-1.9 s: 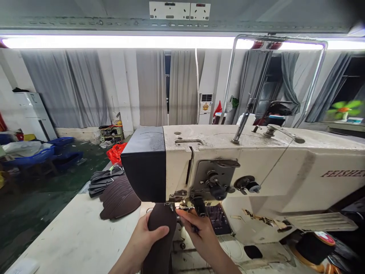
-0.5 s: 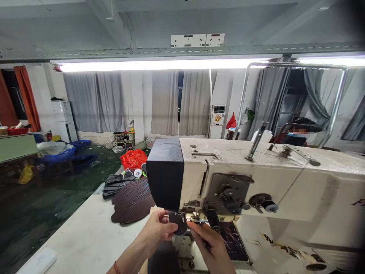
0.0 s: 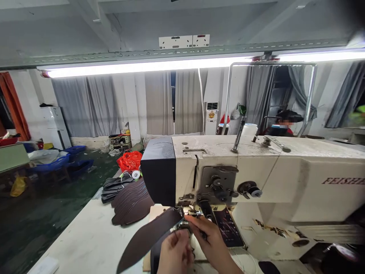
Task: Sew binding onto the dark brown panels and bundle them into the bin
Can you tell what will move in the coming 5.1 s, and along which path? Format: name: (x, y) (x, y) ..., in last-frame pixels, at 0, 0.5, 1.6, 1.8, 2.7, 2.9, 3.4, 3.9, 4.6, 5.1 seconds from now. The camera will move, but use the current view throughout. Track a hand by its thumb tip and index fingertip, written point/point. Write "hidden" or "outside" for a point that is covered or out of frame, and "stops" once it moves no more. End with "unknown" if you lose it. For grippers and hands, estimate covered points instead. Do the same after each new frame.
dark brown panel: (147, 238) (167, 246) (170, 231) (171, 229) (171, 211) (170, 209) (170, 209) (157, 214) (143, 219) (143, 219)
dark brown panel: (165, 254) (165, 254) (165, 254) (165, 254) (165, 254) (165, 254) (165, 254) (165, 254) (169, 258) (171, 249)
left hand: (185, 227)/(183, 238) (177, 230)/(175, 223) (174, 234)/(171, 219) (174, 231)/(170, 219) (180, 209)/(175, 210) stops

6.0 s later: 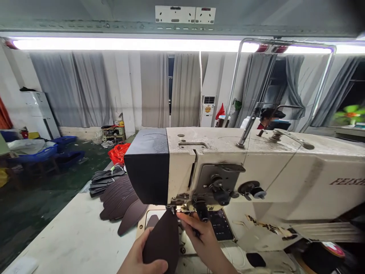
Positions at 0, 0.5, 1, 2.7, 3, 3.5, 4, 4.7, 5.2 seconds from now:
dark brown panel: (163, 244) (163, 235) hidden (144, 236) (162, 239) (166, 238) (161, 229) (164, 214) (161, 207)
left hand: (164, 257)/(155, 227) (172, 230)/(165, 211) unknown

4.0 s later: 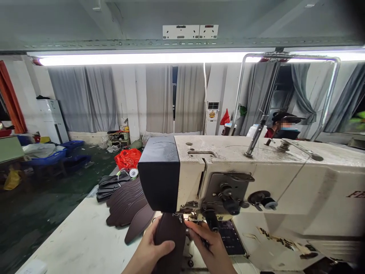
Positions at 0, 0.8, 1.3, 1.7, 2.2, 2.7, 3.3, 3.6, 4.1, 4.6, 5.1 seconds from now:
dark brown panel: (170, 237) (172, 222) (168, 215) (162, 214) (140, 224) stops
left hand: (175, 241)/(169, 217) (178, 226)/(171, 213) (179, 216)/(176, 212) (169, 204)/(168, 204) (159, 256)/(150, 236) (165, 266)/(161, 233) (159, 271)/(160, 234) (160, 273)/(158, 241) outside/(158, 241) outside/(154, 241) (176, 233)/(172, 228)

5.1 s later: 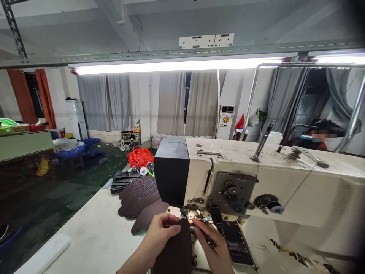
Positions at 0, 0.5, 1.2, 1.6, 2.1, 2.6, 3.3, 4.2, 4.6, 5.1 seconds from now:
dark brown panel: (176, 251) (175, 242) (178, 241) (178, 238) (177, 231) (182, 232) (182, 219) (178, 215) (175, 238) (184, 241)
left hand: (182, 227)/(178, 222) (184, 217)/(180, 214) (186, 250)/(185, 231) (180, 259)/(181, 236) (185, 234)/(181, 219) (185, 227)/(179, 216) (185, 228)/(181, 216) (186, 220)/(178, 223) (188, 225)/(185, 223) (187, 234)/(181, 232)

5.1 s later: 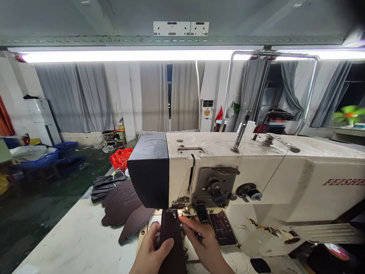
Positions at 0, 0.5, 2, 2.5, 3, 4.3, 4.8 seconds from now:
dark brown panel: (171, 246) (166, 241) (164, 211) (164, 213) (142, 210) (134, 223) (134, 223)
dark brown panel: (156, 257) (156, 257) (156, 257) (156, 257) (156, 257) (164, 247) (167, 241)
left hand: (174, 236)/(170, 233) (169, 244)/(165, 234) (172, 212)/(168, 209) (172, 209)/(169, 203) (152, 193)/(153, 190) (171, 220)/(168, 219) (175, 246)/(172, 228)

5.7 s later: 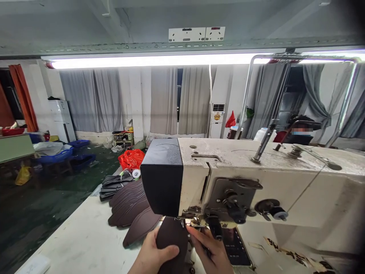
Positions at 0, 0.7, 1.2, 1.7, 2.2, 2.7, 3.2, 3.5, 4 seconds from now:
dark brown panel: (172, 244) (178, 243) (177, 231) (151, 232) (157, 257) (179, 254) (172, 253) (170, 250) (173, 236)
left hand: (179, 247)/(178, 231) (183, 243)/(177, 232) (177, 238)/(173, 226) (177, 229)/(173, 230) (172, 230)/(166, 225) (176, 259)/(172, 234) (171, 267)/(168, 237) (172, 252)/(169, 228) (179, 236)/(168, 219)

